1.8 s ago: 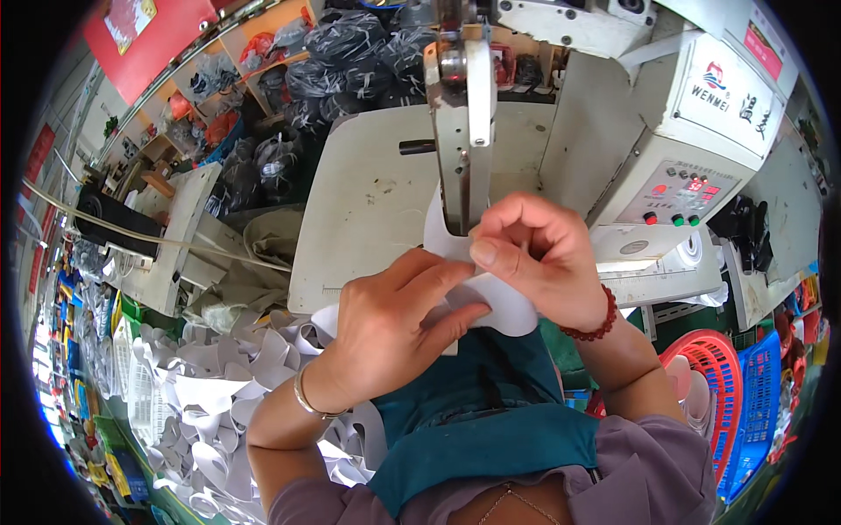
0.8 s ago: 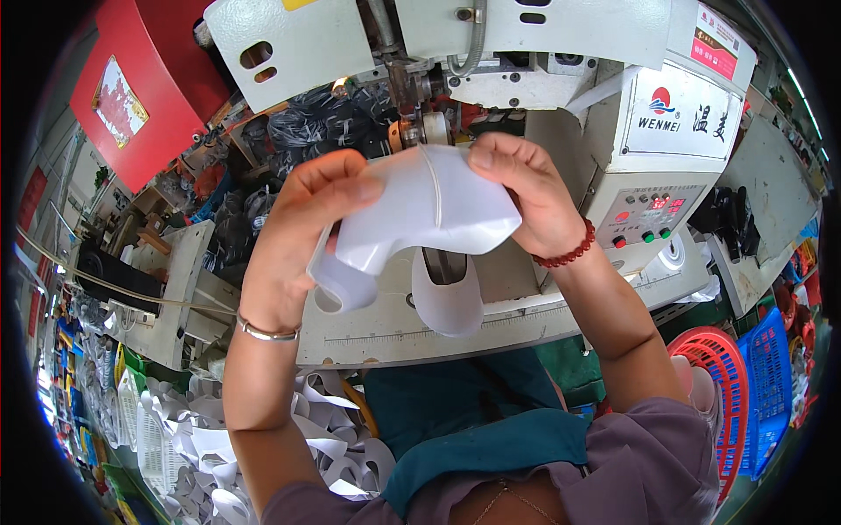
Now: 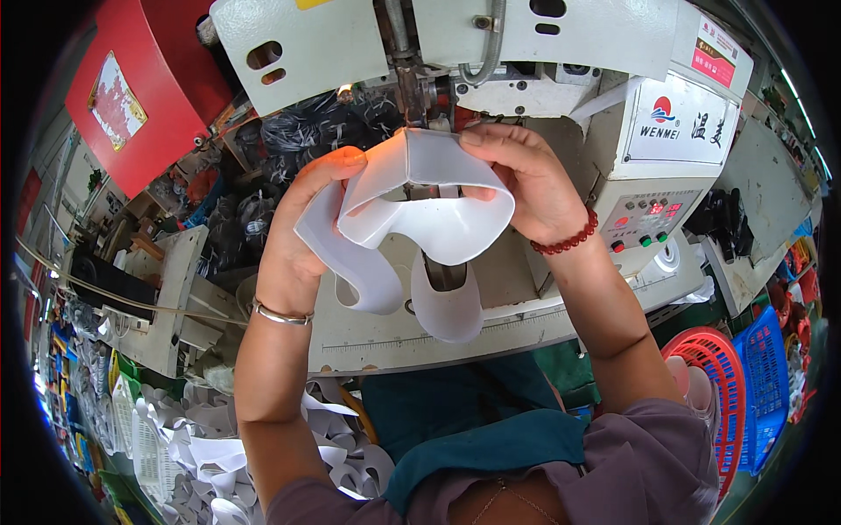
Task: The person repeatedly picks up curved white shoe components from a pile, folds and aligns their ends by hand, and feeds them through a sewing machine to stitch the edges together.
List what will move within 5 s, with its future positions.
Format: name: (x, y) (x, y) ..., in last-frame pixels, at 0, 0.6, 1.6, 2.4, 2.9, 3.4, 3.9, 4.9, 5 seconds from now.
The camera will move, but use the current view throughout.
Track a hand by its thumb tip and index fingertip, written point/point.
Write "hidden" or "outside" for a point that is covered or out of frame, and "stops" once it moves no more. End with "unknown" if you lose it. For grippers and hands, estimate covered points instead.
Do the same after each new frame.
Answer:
white shoe upper: (431, 197) (417, 300) (431, 187) (435, 196) (434, 205) (431, 232) (440, 295) (448, 305) (448, 305)
white shoe upper: (352, 262) (389, 368) (350, 229) (356, 227) (358, 237) (373, 275) (395, 322) (395, 324) (396, 315)
left hand: (352, 164)/(362, 166) (405, 322)/(427, 313) (372, 133)/(378, 141) (367, 126)/(370, 143) (372, 126)/(372, 154) (379, 168)/(388, 183) (406, 239)/(417, 231) (343, 251)/(368, 301) (332, 240)/(362, 295)
right hand: (472, 140)/(462, 148) (511, 266)/(488, 261) (479, 119)/(464, 128) (476, 116)/(463, 122) (477, 122)/(465, 137) (460, 166)/(455, 189) (470, 218)/(474, 231) (415, 324)/(422, 304) (430, 309)/(431, 293)

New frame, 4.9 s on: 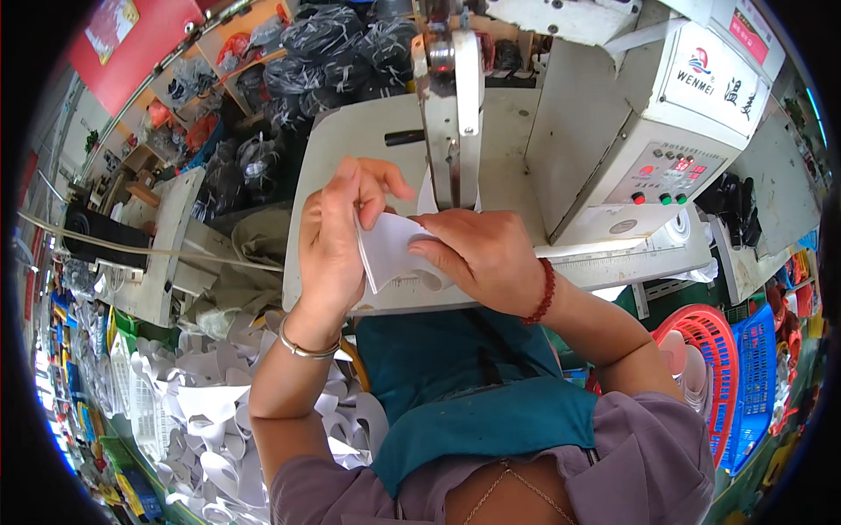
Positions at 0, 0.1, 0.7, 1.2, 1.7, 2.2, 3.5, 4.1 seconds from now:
white shoe upper: (397, 252) (399, 240) (469, 124) (447, 107) (447, 114) (447, 118) (464, 207) (438, 227)
left hand: (342, 161)/(367, 222) (331, 149)/(361, 216) (408, 91)/(426, 89) (381, 29)/(396, 39) (388, 29)/(400, 47) (388, 33)/(407, 46) (431, 195)/(433, 165) (236, 359)/(220, 339)
right hand: (419, 255)/(428, 233) (436, 238)/(439, 221) (505, 111)/(485, 123) (502, 41)/(486, 45) (501, 38)/(475, 34) (499, 44)/(487, 55) (500, 149)/(493, 143) (511, 231)/(508, 222)

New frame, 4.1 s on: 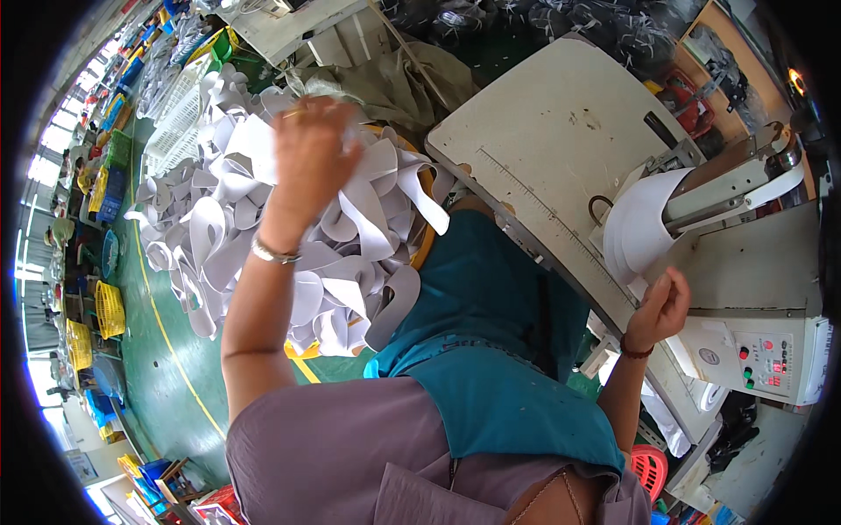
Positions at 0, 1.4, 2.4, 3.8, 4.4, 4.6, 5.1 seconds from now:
white shoe upper: hidden (403, 265) (550, 251) (465, 230) (470, 201) (480, 199) (486, 161)
left hand: (349, 139)/(353, 108) (368, 211)/(367, 203) (470, 246)/(483, 214) (356, 225)/(364, 209) (417, 243)/(412, 220) (425, 245)/(418, 222) (408, 274)/(402, 273)
right hand: (664, 279)/(668, 271) (420, 273)/(414, 253) (597, 236)/(589, 226) (512, 234)/(493, 235) (514, 193)/(490, 200) (523, 186)/(499, 196) (534, 123)/(516, 127)

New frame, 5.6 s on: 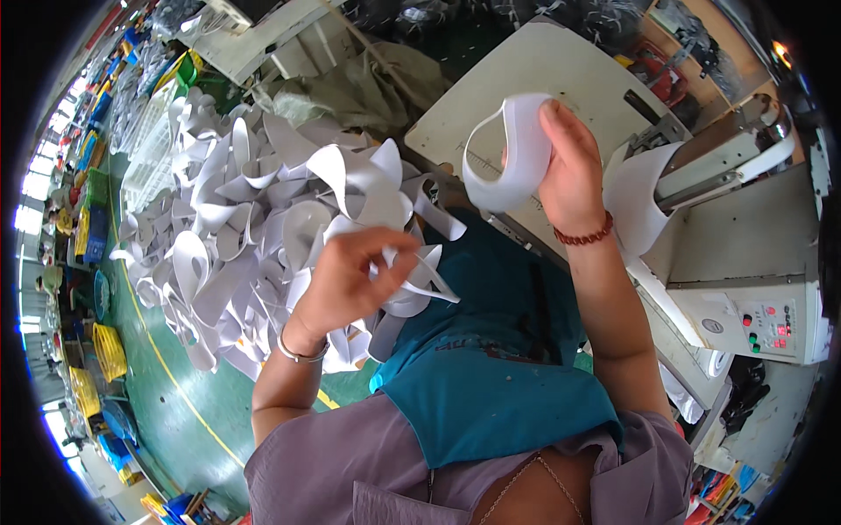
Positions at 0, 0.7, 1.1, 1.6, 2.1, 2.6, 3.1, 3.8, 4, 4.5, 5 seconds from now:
white shoe upper: (513, 155) (788, 197) (773, 160) (762, 153) (759, 158) (741, 168) (716, 176) (638, 206) stops
white shoe upper: hidden (498, 297) (498, 297) (498, 297) (498, 297) (498, 297) (498, 297) (498, 297) (498, 297) (425, 299) (501, 290)
left hand: (409, 265)/(414, 247) (767, 128)/(758, 138) (764, 90)/(758, 103) (761, 77)/(759, 100) (757, 74)/(757, 101) (746, 77)/(750, 102) (721, 100)/(722, 112) (649, 157)/(644, 150) (598, 185)/(599, 173) (412, 257)/(412, 246) (410, 246)/(401, 236)
right hand: (560, 108)/(531, 103) (791, 206)/(779, 199) (790, 161)/(782, 152) (785, 154)/(780, 145) (783, 152)/(776, 144) (769, 156)/(760, 144) (747, 149)/(729, 143) (693, 182)/(681, 181) (687, 207)/(690, 202) (458, 307)/(460, 303) (544, 315)/(540, 305)

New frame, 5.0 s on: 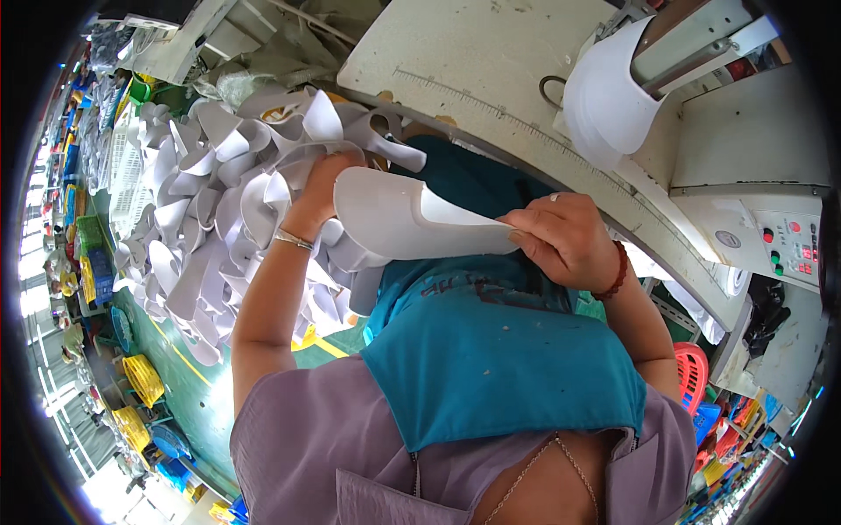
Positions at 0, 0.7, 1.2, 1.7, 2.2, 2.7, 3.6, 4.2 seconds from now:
white shoe upper: (414, 218) (791, 275) hidden hidden hidden hidden (734, 13) (698, 31)
left hand: (374, 186)/(363, 178) (677, 142)/(639, 171) (758, 68)/(751, 49) (770, 64)/(757, 64) unknown
right hand: (519, 237)/(512, 226) (699, 171)/(739, 101) (778, 109)/(727, 56) (764, 89)/(740, 85) unknown

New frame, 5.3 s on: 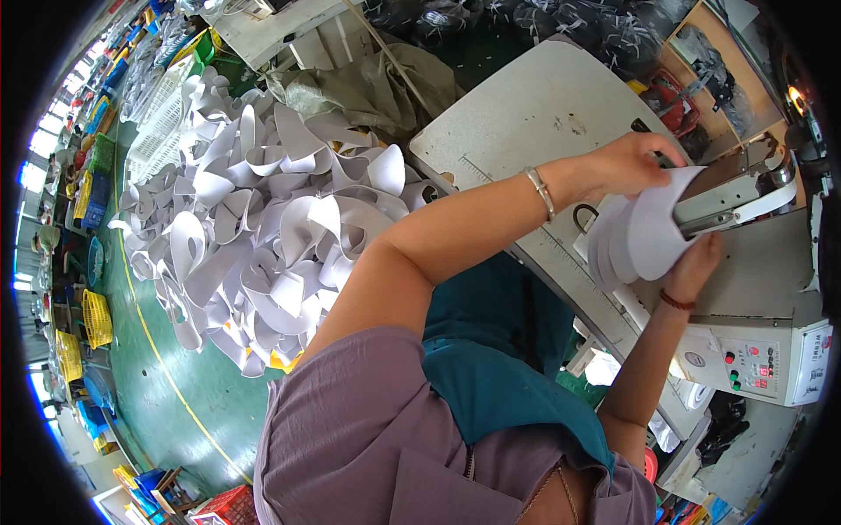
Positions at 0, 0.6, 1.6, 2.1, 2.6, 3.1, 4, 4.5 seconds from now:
white shoe upper: (660, 226) (635, 228) stops
white shoe upper: hidden (383, 224) (535, 217) (589, 201) (647, 234) (639, 247) (751, 187) (746, 183)
white shoe upper: hidden hidden (472, 201) (513, 188) (541, 163) (587, 218) stops
left hand: (670, 182)/(677, 173) (398, 227)/(403, 200) (507, 226)/(519, 169) (490, 207)/(514, 186) (516, 186)/(543, 152) (606, 179)/(616, 182) (773, 134)/(769, 141) (757, 118)/(762, 133)
right hand: (706, 221)/(702, 207) (644, 287)/(645, 278) (538, 224)/(540, 201) (583, 222)/(579, 206) (660, 257)/(666, 226) (656, 267)/(658, 231) (794, 206)/(783, 193) (790, 192)/(780, 180)

